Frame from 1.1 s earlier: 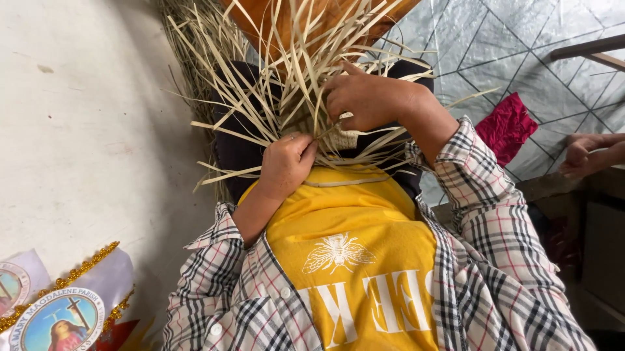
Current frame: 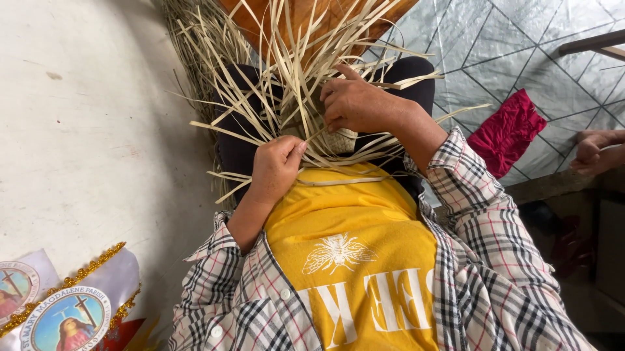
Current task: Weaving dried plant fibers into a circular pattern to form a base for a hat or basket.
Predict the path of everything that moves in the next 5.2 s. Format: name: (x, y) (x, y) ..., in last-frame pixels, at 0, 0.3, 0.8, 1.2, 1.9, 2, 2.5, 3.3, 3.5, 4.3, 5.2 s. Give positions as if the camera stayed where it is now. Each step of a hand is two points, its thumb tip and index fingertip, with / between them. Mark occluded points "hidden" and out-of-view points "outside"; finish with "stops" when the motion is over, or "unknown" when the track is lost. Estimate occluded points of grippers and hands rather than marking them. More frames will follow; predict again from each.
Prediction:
partly woven straw basket with loose strands: (316, 125) (317, 124) (323, 118) (327, 117) (329, 111) (330, 111) (330, 106) (328, 114) (328, 112) (329, 109) (328, 115)
left hand: (303, 146)/(301, 149) (304, 141)/(308, 149) (313, 140)/(313, 147) (318, 143)/(318, 143) (319, 136)/(322, 134) (318, 134)/(323, 131) (326, 140)/(322, 134) (328, 134)/(323, 139) (324, 134)/(327, 139) (325, 133)/(326, 135) (333, 133)/(326, 147)
right hand: (330, 131)/(332, 131) (315, 122)/(322, 118) (310, 132)/(318, 132) (328, 154)/(336, 153) (326, 154)/(341, 151) (325, 154)/(336, 148) (322, 109)/(324, 123) (319, 102)/(326, 104) (347, 163)/(355, 159) (335, 151)/(335, 153) (326, 130)/(328, 120)

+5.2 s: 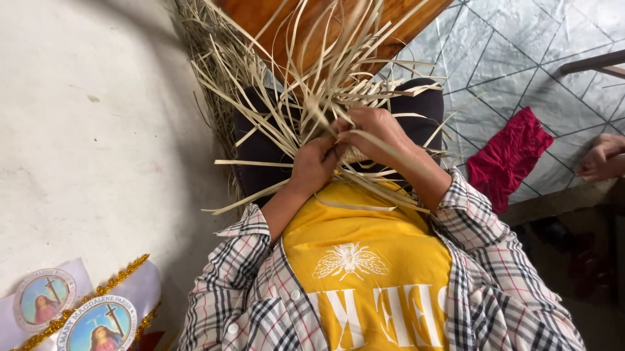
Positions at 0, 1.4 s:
right hand: (336, 140)/(338, 130) (354, 125)/(351, 131)

